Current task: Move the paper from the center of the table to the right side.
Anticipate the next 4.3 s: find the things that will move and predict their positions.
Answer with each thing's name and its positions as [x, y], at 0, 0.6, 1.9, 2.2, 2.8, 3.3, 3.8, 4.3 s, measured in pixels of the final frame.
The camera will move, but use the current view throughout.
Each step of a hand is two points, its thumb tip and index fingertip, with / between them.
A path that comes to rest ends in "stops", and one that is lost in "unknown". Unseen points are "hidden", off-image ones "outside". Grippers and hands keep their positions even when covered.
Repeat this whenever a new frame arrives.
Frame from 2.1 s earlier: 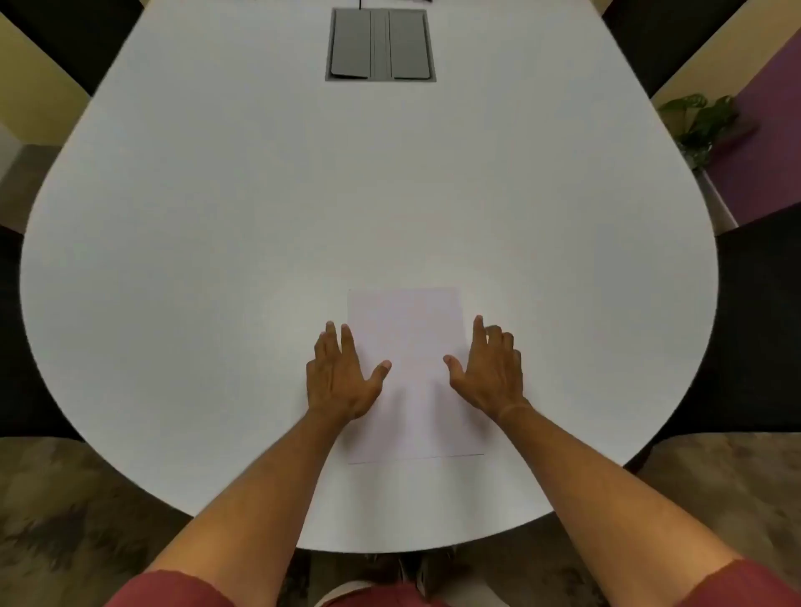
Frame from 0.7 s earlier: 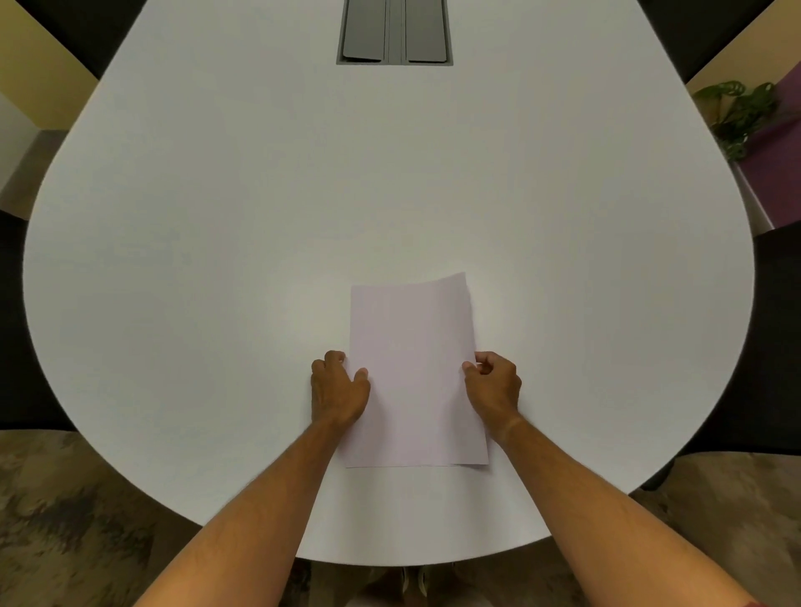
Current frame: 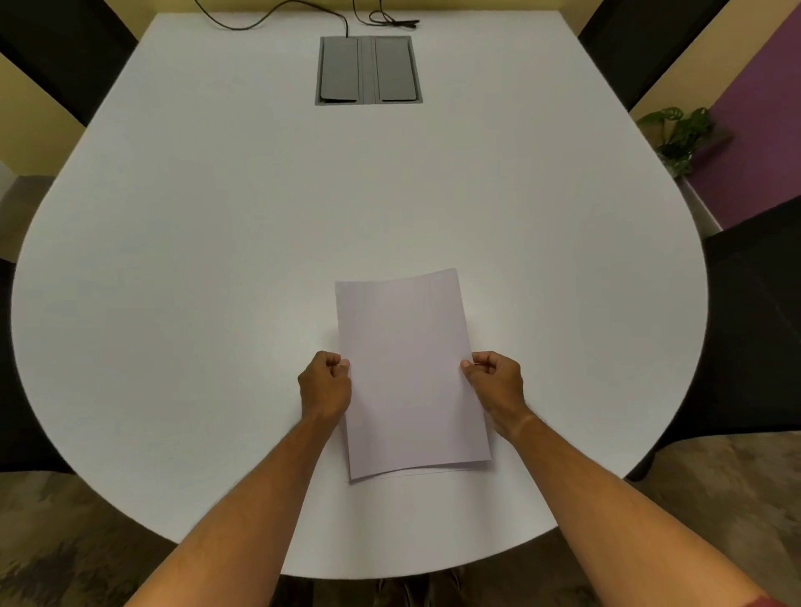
white paper sheet: [408, 373] [448, 385] [621, 293] [609, 277] [591, 272] [587, 268] [584, 269] [576, 272]
left hand: [340, 361]/[342, 362] [381, 352]/[379, 353] [552, 309]/[550, 311] [556, 300]/[552, 302] [562, 295]/[557, 298] [559, 294]/[558, 297] [555, 294]/[556, 305] [583, 260]/[539, 242]
right hand: [465, 363]/[466, 361] [514, 388]/[514, 387] [662, 268]/[661, 265] [643, 249]/[640, 247] [604, 240]/[602, 238] [600, 238]/[597, 236] [599, 238]/[599, 239] [602, 235]/[609, 206]

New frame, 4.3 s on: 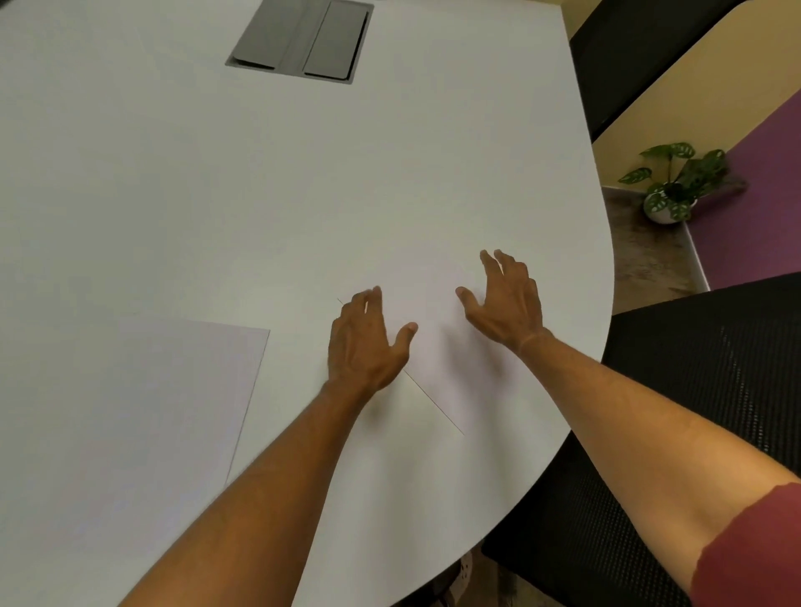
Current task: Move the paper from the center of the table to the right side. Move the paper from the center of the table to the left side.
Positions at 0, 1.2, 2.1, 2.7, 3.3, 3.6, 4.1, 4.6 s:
white paper sheet: [160, 432] [160, 432] [160, 432] [160, 432] [196, 421] [197, 421] [199, 417] [189, 409]
left hand: [410, 320]/[371, 284] [313, 474]/[258, 351] [17, 501]/outside [70, 437]/[48, 369] [99, 408]/[81, 393] [93, 405]/[92, 390] [81, 404]/[85, 387] [64, 394]/[61, 400]
right hand: [463, 289]/[488, 254] [346, 468]/[420, 373] [88, 505]/[155, 411] [153, 440]/[221, 385] [177, 432]/[234, 420] [181, 430]/[234, 418] [218, 417]/[232, 414] [209, 414]/[225, 410]

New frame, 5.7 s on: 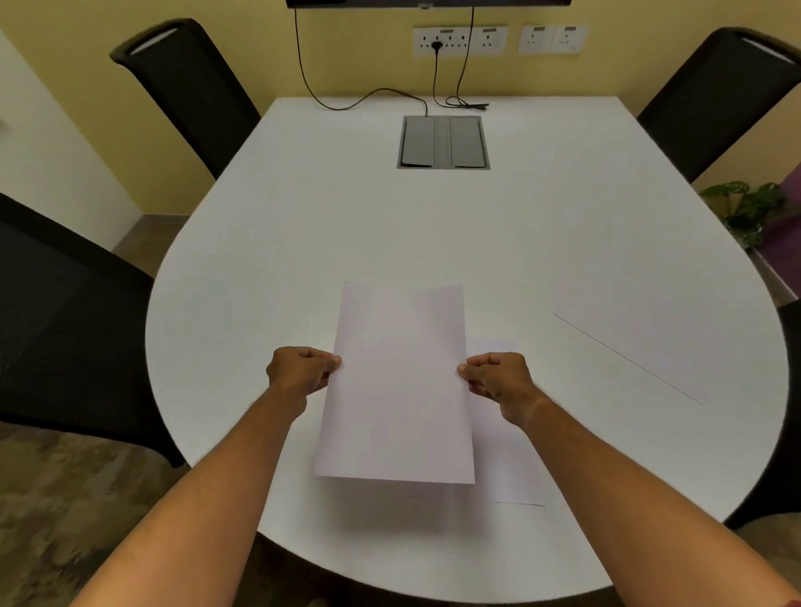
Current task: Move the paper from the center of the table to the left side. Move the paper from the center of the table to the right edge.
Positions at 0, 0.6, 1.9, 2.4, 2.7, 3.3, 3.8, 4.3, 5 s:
white paper sheet: [399, 379] [288, 369] [262, 299] [271, 296] [271, 299] [270, 297] stops
left hand: [340, 362]/[332, 362] [233, 338]/[224, 338] [242, 266]/[238, 264] [260, 265]/[259, 263] [263, 267]/[261, 266] [263, 265]/[263, 263] [262, 270]/[263, 251] [252, 285]/[257, 240] [284, 330]/[286, 265]
right hand: [458, 371]/[464, 367] [332, 372]/[341, 368] [282, 318]/[290, 320] [281, 320]/[287, 320] [282, 321]/[284, 321] [282, 320]/[282, 326] [279, 299]/[301, 297] [267, 298]/[310, 271] [300, 341]/[353, 299]

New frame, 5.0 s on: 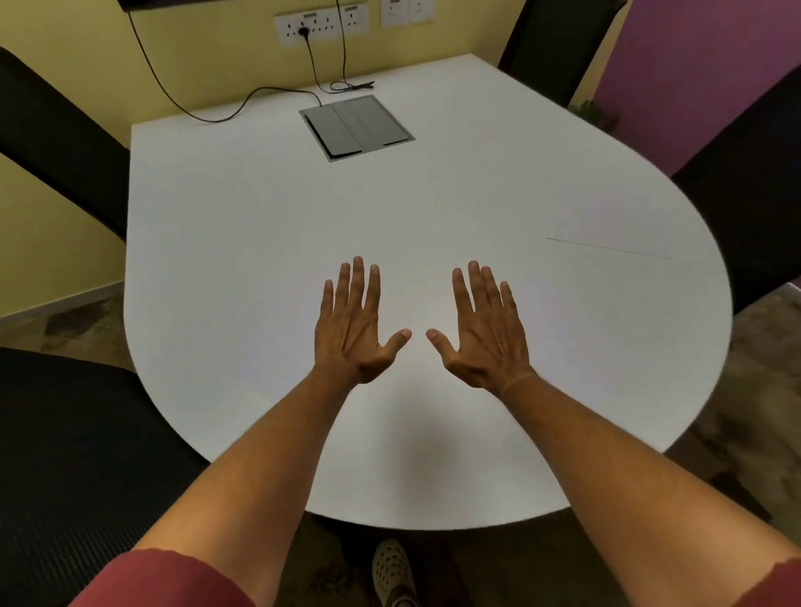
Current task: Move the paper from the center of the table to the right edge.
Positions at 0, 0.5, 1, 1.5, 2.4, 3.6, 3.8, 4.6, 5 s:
white paper sheet: [538, 328] [538, 328] [538, 328] [538, 328] [538, 328] [539, 339] [540, 339] [536, 330] [541, 311]
left hand: [407, 325]/[370, 265] [566, 362]/[519, 287] [587, 329]/[537, 278] [568, 326]/[515, 290] [530, 346]/[484, 346] [494, 348]/[490, 348] [497, 345]/[495, 346] [501, 339]/[499, 340] [496, 318]/[501, 317]
right hand: [432, 327]/[461, 268] [600, 369]/[638, 297] [624, 333]/[648, 273] [604, 312]/[611, 260] [567, 331]/[568, 300] [565, 332]/[565, 297] [564, 331]/[566, 296] [566, 297]/[566, 294] [578, 282]/[580, 283]

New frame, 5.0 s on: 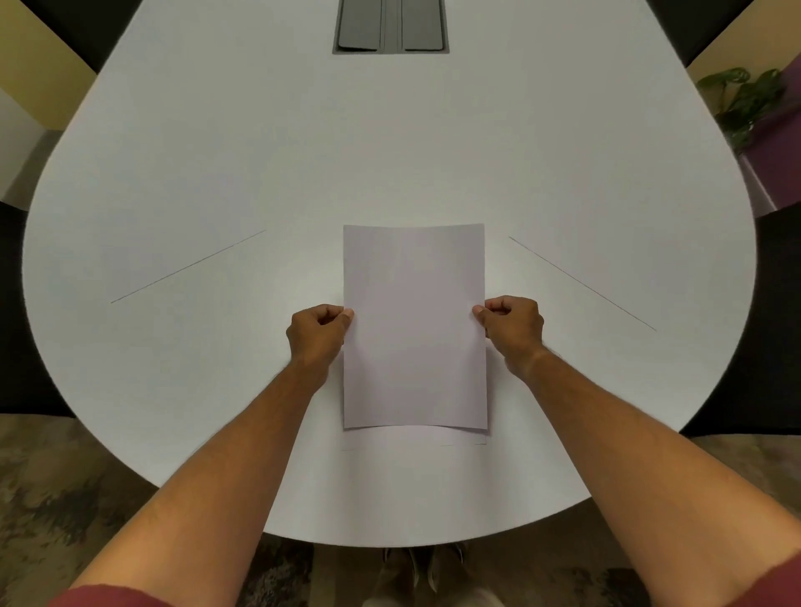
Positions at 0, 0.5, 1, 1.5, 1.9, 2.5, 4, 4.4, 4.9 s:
white paper sheet: [414, 325] [445, 312] [593, 357] outside outside outside outside outside outside
left hand: [347, 311]/[347, 313] [373, 286]/[367, 286] [497, 299]/[492, 300] outside outside outside outside outside [800, 9]/[798, 12]
right hand: [475, 310]/[479, 311] [522, 300]/[527, 300] [694, 357]/[706, 359] outside outside outside outside outside outside

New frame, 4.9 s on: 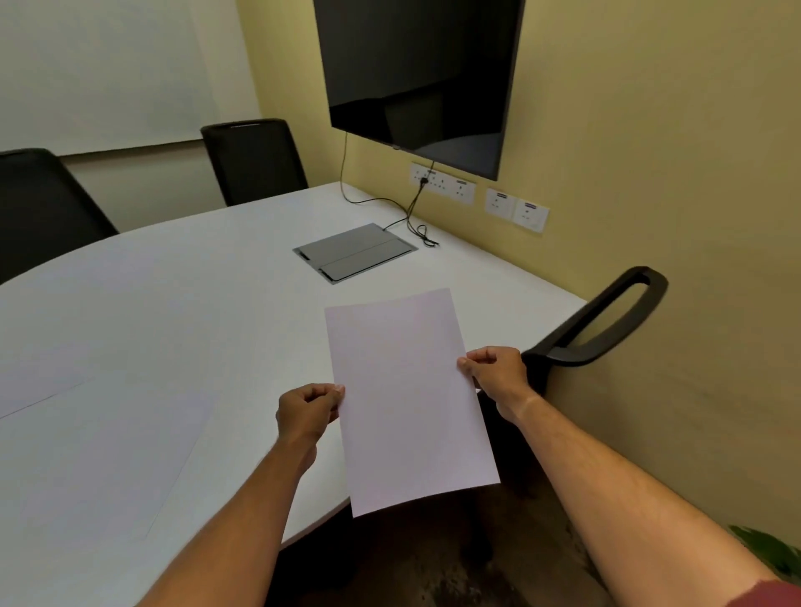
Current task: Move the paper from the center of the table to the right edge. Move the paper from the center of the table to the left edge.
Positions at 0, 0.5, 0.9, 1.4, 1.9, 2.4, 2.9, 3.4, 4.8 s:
white paper sheet: [405, 398] [384, 312] [400, 292] [429, 296] [445, 305] stops
left hand: [341, 392]/[340, 394] [333, 320]/[332, 321] [362, 303]/[360, 304] [397, 311]/[395, 312] [420, 318]/[417, 319] [422, 318]/[420, 319] [422, 319]/[421, 321] [423, 296]/[406, 291] [365, 217]/[328, 172]
right hand: [457, 361]/[462, 362] [422, 293]/[427, 295] [433, 275]/[436, 276] [453, 283]/[455, 283] [463, 296]/[466, 296] [465, 297]/[469, 299] [464, 296]/[470, 298] [457, 287]/[463, 281] [379, 221]/[399, 178]

